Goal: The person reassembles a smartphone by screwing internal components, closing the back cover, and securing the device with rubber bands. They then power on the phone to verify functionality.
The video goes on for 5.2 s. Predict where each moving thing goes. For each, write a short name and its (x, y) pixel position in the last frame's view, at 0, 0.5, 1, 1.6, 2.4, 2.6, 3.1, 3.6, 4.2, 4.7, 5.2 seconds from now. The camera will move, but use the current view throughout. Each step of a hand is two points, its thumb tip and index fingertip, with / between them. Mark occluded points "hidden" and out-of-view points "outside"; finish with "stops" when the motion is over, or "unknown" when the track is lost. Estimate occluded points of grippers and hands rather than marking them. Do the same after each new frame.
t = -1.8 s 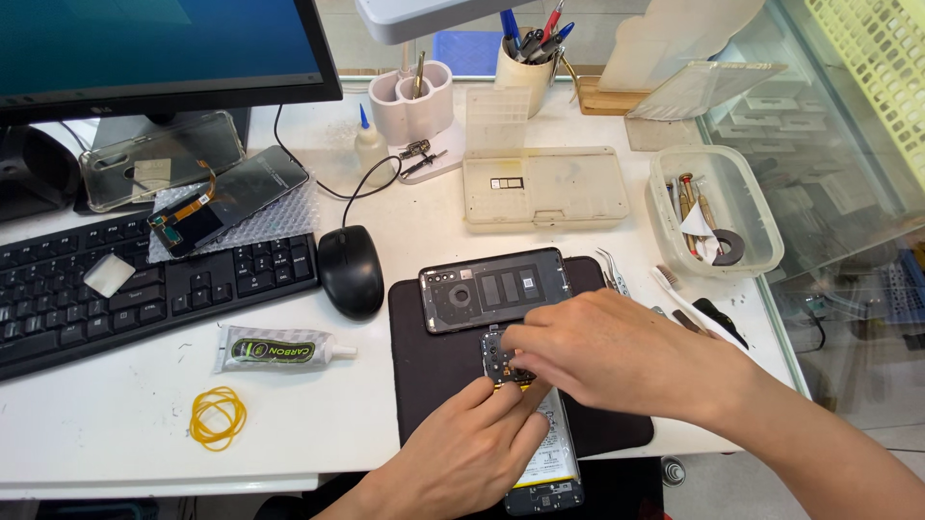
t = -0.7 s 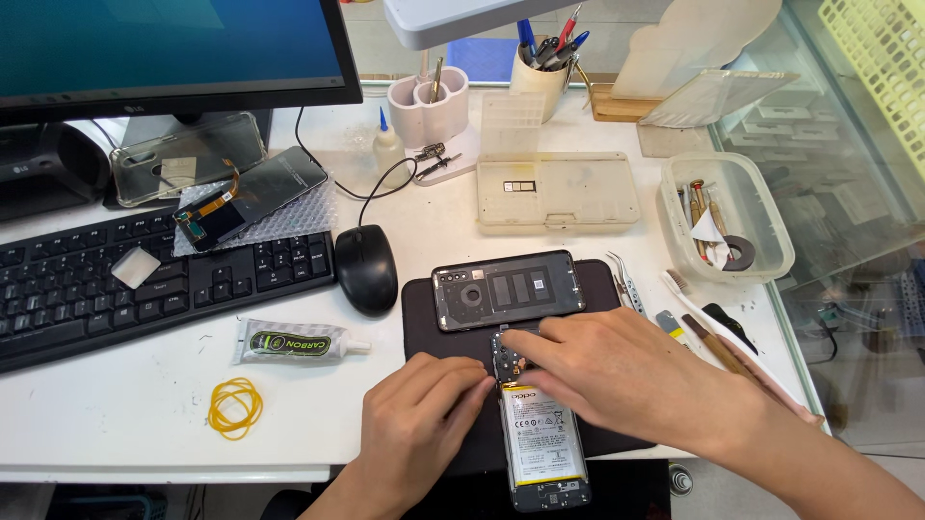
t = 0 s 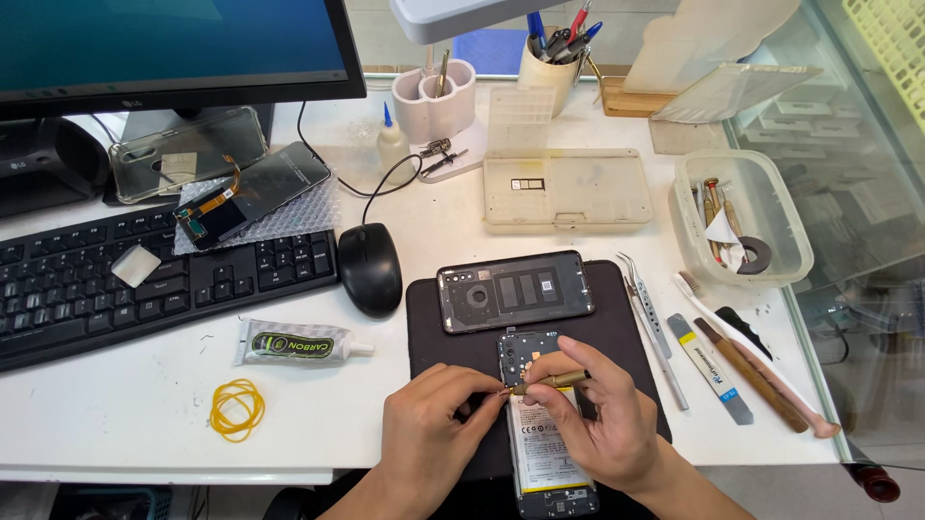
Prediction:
brass screwdriver: (552, 383) (546, 377) (547, 379) (549, 377) (550, 374) (635, 358) (603, 366) (598, 364) (594, 364) (588, 363) hidden
left hand: (501, 395)/(498, 385) (502, 396)/(494, 388) (503, 397)/(497, 389) (502, 396)/(496, 388) (509, 398)/(499, 373) (510, 399)/(497, 366) (501, 391)/(500, 379) (503, 394)/(502, 382) (507, 398)/(507, 389) (507, 399)/(507, 387) (505, 415)/(509, 391)
right hand: (543, 392)/(574, 339) (538, 388)/(563, 332) (541, 389)/(565, 334) (543, 388)/(567, 331) (551, 385)/(579, 328) (621, 366)/(670, 317) (597, 371)/(624, 327) (584, 373)/(604, 331) (594, 374)/(588, 322) (569, 375)/(566, 316) (569, 381)/(559, 332)

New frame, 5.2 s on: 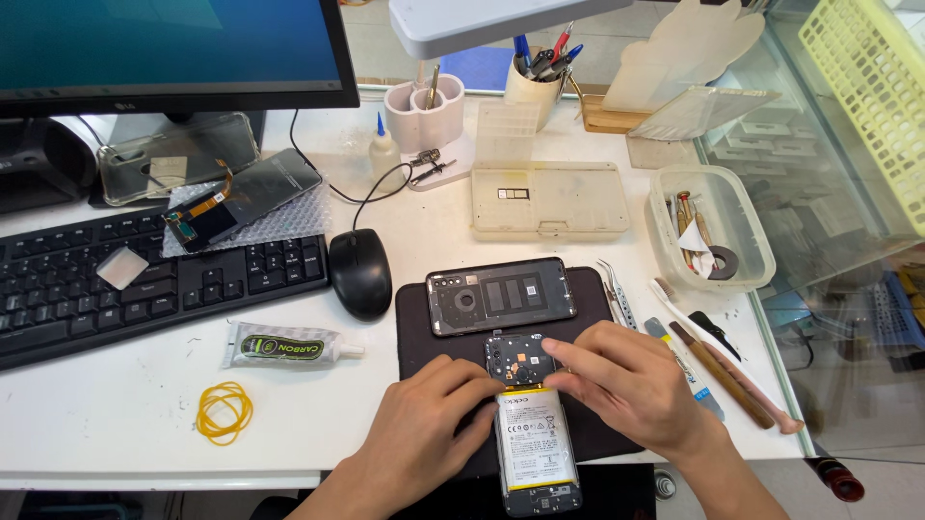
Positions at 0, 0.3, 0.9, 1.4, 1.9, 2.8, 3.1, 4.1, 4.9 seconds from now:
smartphone body: (532, 423) (533, 422) (533, 423) (538, 428) (520, 448) (523, 466) (516, 473) (524, 396) (518, 360)
black phone back cover: (500, 296) (500, 296) (500, 296) (500, 296) (500, 296) (510, 361) (509, 367) (522, 343) hidden
brass screwdriver: hidden hidden hidden (617, 344) (630, 347) (653, 351) stops
left hand: (494, 416)/(498, 393) (483, 425)/(498, 394) (481, 433)/(502, 399) (526, 437)/(574, 404) (524, 458)/(532, 415) (472, 474)/(488, 449) (473, 479)/(478, 459) (503, 362)/(493, 365) (454, 412)/(464, 319)
right hand: (556, 382)/(546, 334) (558, 385)/(550, 339) (560, 379)/(551, 338) (612, 361)/(616, 328) (596, 340)/(599, 295) (529, 407)/(520, 314) (526, 428)/(515, 378) (557, 447)/(548, 356) (547, 420)/(541, 345)

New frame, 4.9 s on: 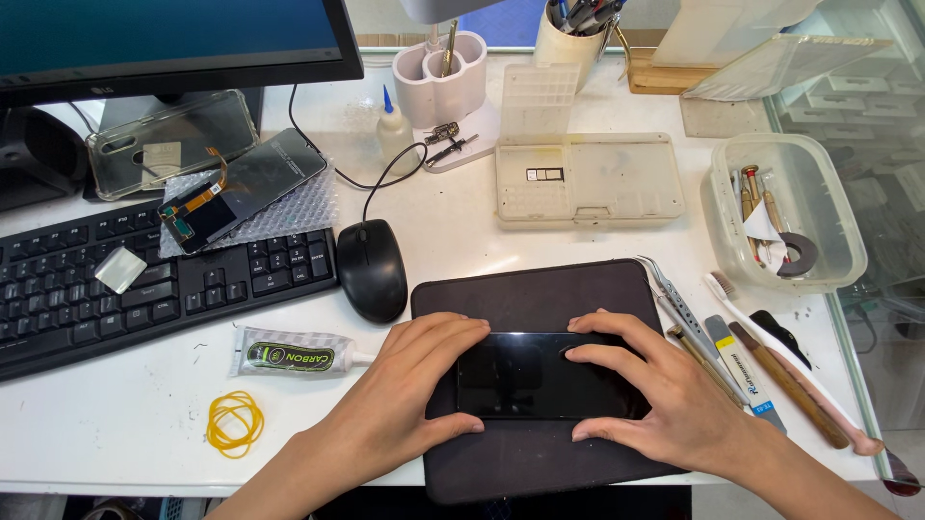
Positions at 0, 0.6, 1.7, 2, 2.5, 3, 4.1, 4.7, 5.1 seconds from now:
smartphone body: (546, 376) (552, 374) (546, 378) (545, 385) (547, 392) (549, 399) (557, 394) (546, 404) (559, 464)
left hand: (474, 434)/(484, 331) (483, 434)/(497, 331) (516, 412)/(512, 336) (516, 375)/(507, 341) (523, 380)/(526, 362) (521, 398)/(530, 378) (498, 396)/(508, 375) (460, 425)/(486, 369) (459, 449)/(475, 412)
right hand: (579, 440)/(573, 357) (583, 432)/(567, 340) (570, 434)/(543, 324) (576, 438)/(543, 333) (581, 395)/(567, 349) (580, 399)/(565, 375) (617, 405)/(604, 371) (625, 428)/(626, 401) (657, 494)/(643, 469)

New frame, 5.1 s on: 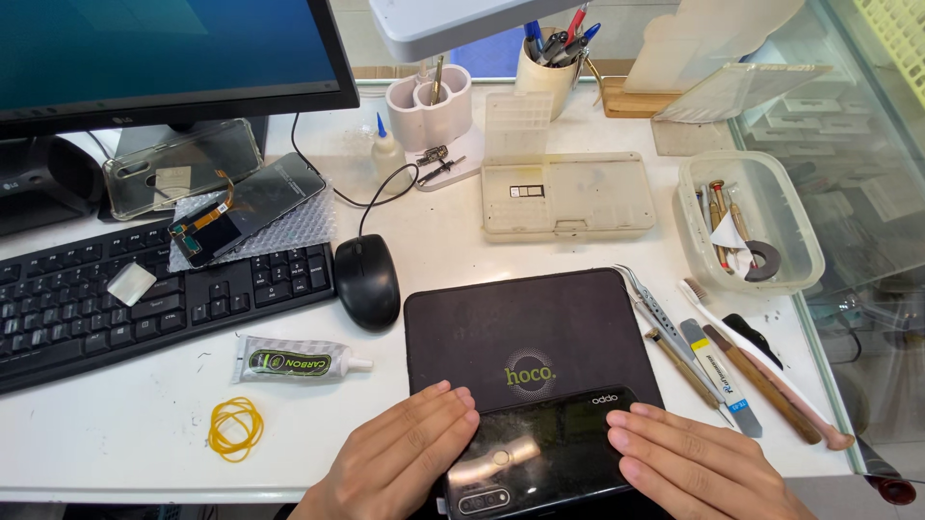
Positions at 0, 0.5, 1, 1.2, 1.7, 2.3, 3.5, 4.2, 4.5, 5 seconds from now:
smartphone body: (542, 452) (536, 447) (582, 419) (596, 396) (566, 398) (529, 395) (537, 388) (524, 430) (539, 428) (537, 414)
left hand: (449, 440)/(463, 403) (503, 461)/(500, 425) (567, 443)/(570, 401) (564, 411)/(569, 361) (553, 416)/(547, 383) (501, 414)/(501, 383) (476, 413)/(483, 385) (484, 459)/(489, 428) (510, 447)/(508, 396) (500, 428)/(496, 398)
right hand: (636, 481)/(621, 456) (590, 422)/(569, 389) (587, 448)/(584, 393) (642, 410)/(643, 367) (596, 409)/(589, 376) (560, 417)/(559, 380) (575, 391)/(567, 368) (558, 472)/(558, 423) (595, 449)/(599, 411) (582, 436)/(587, 387)

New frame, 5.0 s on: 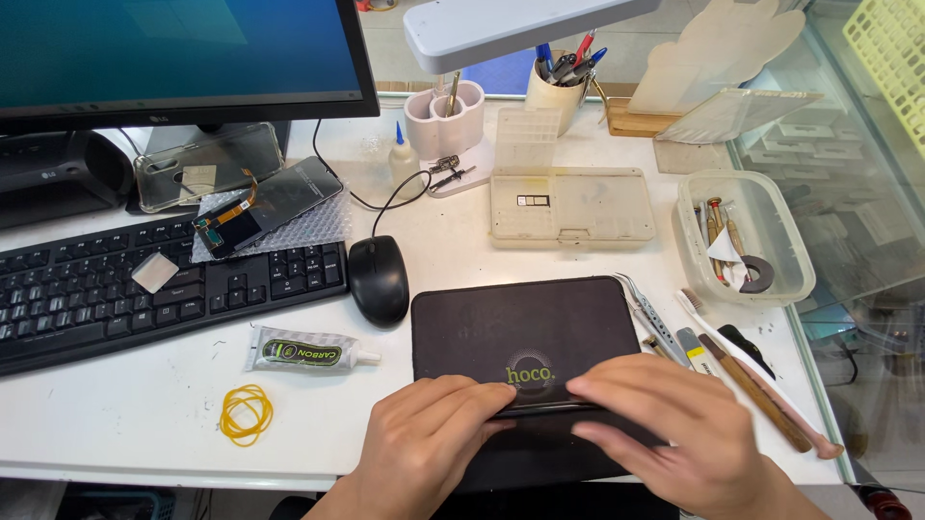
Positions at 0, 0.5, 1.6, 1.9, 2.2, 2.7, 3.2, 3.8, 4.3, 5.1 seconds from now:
smartphone body: (541, 409) (527, 393) (499, 386) (508, 390) (495, 401) (469, 388) (450, 410) (444, 399) (440, 394) (487, 382)
SIM card tray: (532, 201) (532, 201) (532, 201) (532, 201) (532, 201) (532, 201) (529, 202) (525, 200) (536, 206) (518, 362)
left hand: (505, 423)/(502, 392) (489, 408)/(479, 370) (486, 394)/(482, 367) (486, 385)/(480, 343) (410, 368)/(506, 352) (386, 334)/(499, 349) (481, 367)/(499, 376) (481, 349)/(494, 364) (483, 351)/(493, 362) (510, 425)/(474, 385)
right hand: (583, 431)/(588, 382) (564, 396)/(561, 369) (539, 392)/(521, 373) (552, 376)/(546, 327) (540, 378)/(532, 331) (537, 382)/(527, 343) (534, 198)/(535, 186) (522, 205)/(526, 197) (537, 206)/(541, 206) (556, 372)/(527, 354)

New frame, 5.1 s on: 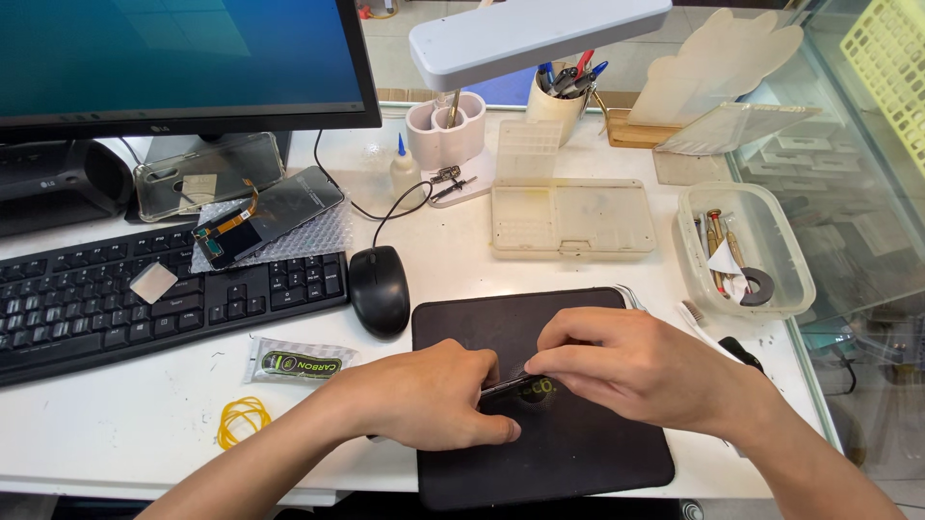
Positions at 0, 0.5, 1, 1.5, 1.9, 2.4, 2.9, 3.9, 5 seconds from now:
smartphone body: (488, 393) (485, 386) (490, 383) (482, 386) (482, 348) (502, 341) (499, 336) (489, 328) (492, 330)
left hand: (511, 437)/(475, 396) (516, 441)/(472, 398) (519, 456)/(470, 399) (519, 426)/(502, 413) (507, 355)/(531, 359) (447, 274)/(549, 325) (449, 273)/(538, 310) (436, 270)/(522, 302) (444, 274)/(525, 311)
right hand: (558, 385)/(530, 366) (552, 382)/(532, 364) (564, 399)/(512, 358) (545, 391)/(534, 339) (581, 314)/(540, 253) (560, 311)/(554, 251) (520, 364)/(493, 332) (534, 379)/(507, 349) (515, 390)/(486, 358)

